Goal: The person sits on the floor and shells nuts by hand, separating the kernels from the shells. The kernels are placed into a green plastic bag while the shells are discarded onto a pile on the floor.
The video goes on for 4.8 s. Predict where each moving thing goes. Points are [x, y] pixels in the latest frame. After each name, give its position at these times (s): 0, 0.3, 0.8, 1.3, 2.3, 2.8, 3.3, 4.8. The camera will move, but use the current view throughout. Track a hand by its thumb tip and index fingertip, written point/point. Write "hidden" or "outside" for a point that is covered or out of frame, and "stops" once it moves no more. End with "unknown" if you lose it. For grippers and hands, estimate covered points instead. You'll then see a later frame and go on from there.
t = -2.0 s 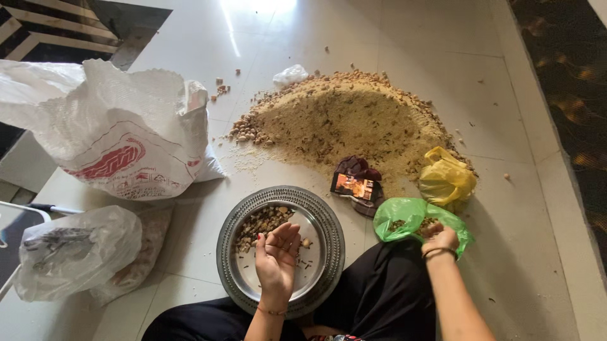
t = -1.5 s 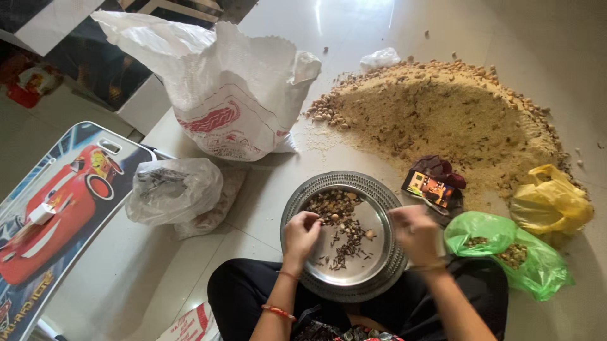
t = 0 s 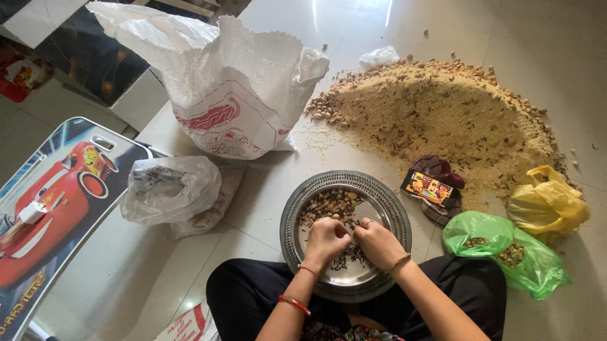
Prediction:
left hand: [345, 235]/[345, 233] [323, 217]/[324, 218] [361, 247]/[358, 249] [359, 249]/[360, 246] [332, 223]/[344, 220] [303, 214]/[306, 220] [341, 233]/[342, 233] [306, 212]/[307, 223]
right hand: [359, 237]/[359, 235] [374, 221]/[373, 216] [369, 243]/[368, 242] [374, 230]/[374, 228] [333, 241]/[329, 236] [350, 259]/[352, 259] [387, 229]/[394, 202] [364, 258]/[355, 243]

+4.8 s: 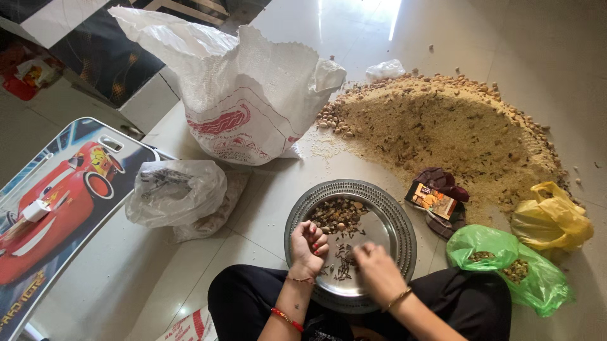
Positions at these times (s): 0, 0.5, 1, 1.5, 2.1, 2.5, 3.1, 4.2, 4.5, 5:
handful of tan nut pieces: hidden hidden hidden hidden hidden hidden hidden hidden [335, 242] [323, 244]
left hand: [308, 221]/[308, 232] [323, 228]/[328, 237] [354, 243]/[350, 240] [341, 225]/[343, 229] [355, 249]/[354, 245] [357, 245]/[356, 244] [358, 242]/[357, 238] [358, 239]/[358, 241] [331, 228]/[336, 229] [312, 229]/[330, 221]
right hand: [365, 269]/[356, 254] [373, 239]/[363, 230] [361, 242]/[366, 241] [360, 237]/[361, 238] [366, 241]/[364, 238] [364, 239]/[363, 239] [375, 230]/[374, 229] [373, 221]/[370, 221] [353, 221]/[340, 221] [350, 234]/[350, 229]

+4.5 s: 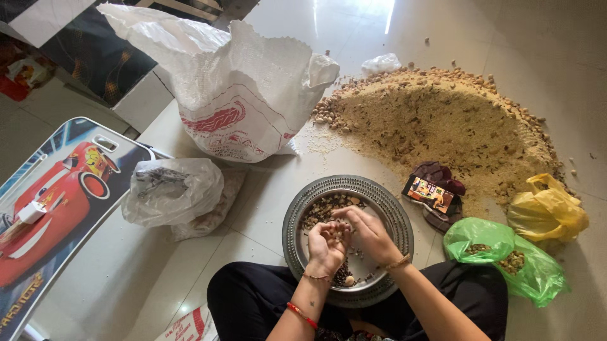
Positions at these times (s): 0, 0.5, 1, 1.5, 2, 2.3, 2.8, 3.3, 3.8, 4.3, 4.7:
handful of tan nut pieces: [332, 237] [320, 238] hidden hidden hidden hidden [305, 237] [303, 231] hidden hidden hidden
left hand: [328, 223]/[332, 224] [308, 224]/[326, 216] [322, 227]/[324, 226] [337, 233]/[333, 234] [331, 233]/[331, 233] [327, 223]/[329, 223] [303, 218]/[313, 225] [300, 215]/[300, 232] [329, 239]/[328, 235] [339, 234]/[338, 231] [342, 234]/[338, 233]
right hand: [349, 215]/[336, 215] [346, 228]/[346, 223] [362, 243]/[357, 242] [348, 229]/[352, 230] [358, 246]/[361, 244] [359, 242]/[358, 239] [351, 232]/[353, 229] [333, 222]/[323, 216] [361, 227]/[359, 224] [350, 237]/[351, 234] [350, 235]/[352, 235]

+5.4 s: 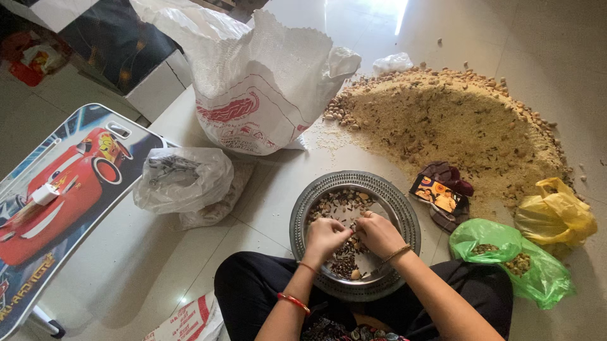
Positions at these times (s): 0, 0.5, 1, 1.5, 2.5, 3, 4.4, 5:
left hand: [350, 230]/[348, 234] [351, 240]/[345, 239] [351, 241]/[347, 241] [318, 213]/[317, 214] [348, 223]/[349, 220] [331, 211]/[334, 218] [347, 229]/[346, 228] [349, 238]/[349, 232]
right hand: [358, 233]/[360, 230] [361, 230]/[358, 225] [357, 231]/[359, 227] [361, 218]/[359, 217] [361, 222]/[360, 219] [362, 219]/[364, 218] [355, 228]/[355, 226] [355, 231]/[353, 227]

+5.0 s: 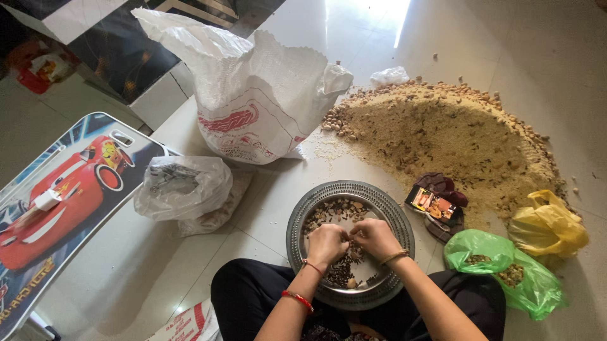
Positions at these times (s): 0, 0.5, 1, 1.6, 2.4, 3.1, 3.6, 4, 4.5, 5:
left hand: [348, 243]/[348, 237] [337, 226]/[338, 227] [347, 244]/[347, 242] [351, 251]/[349, 246] [339, 243]/[338, 241] [336, 245]/[338, 243] [337, 248]/[336, 248] [339, 241]/[338, 239] [330, 230]/[328, 229] [346, 234]/[346, 234]
right hand: [354, 236]/[352, 232] [363, 228]/[360, 229] [356, 247]/[355, 245] [357, 248]/[357, 246] [354, 254]/[355, 248] [356, 235]/[354, 239] [348, 245]/[348, 245] [344, 245]/[345, 243] [365, 219]/[362, 227] [353, 237]/[352, 236]

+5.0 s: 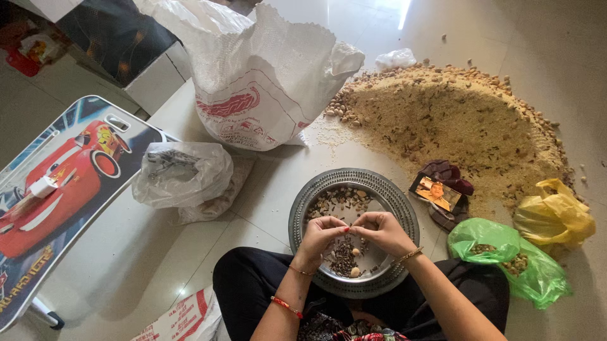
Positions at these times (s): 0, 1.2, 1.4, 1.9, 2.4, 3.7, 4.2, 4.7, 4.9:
handful of tan nut pieces: hidden hidden hidden [330, 236] [333, 234] hidden hidden [345, 214] [334, 215]
left hand: [346, 228]/[346, 228] [360, 241]/[359, 238] [357, 240]/[354, 239] [341, 222]/[339, 224] [337, 221]/[341, 227] [359, 219]/[360, 217] [369, 214]/[367, 212] [350, 193]/[353, 200] [333, 200]/[340, 206]
right hand: [353, 231]/[351, 230] [384, 224]/[383, 219] [378, 225]/[380, 225] [384, 218]/[382, 216] [368, 229]/[370, 227] [378, 215]/[377, 213] [383, 215]/[380, 218] [376, 222]/[380, 224] [380, 217]/[375, 216]

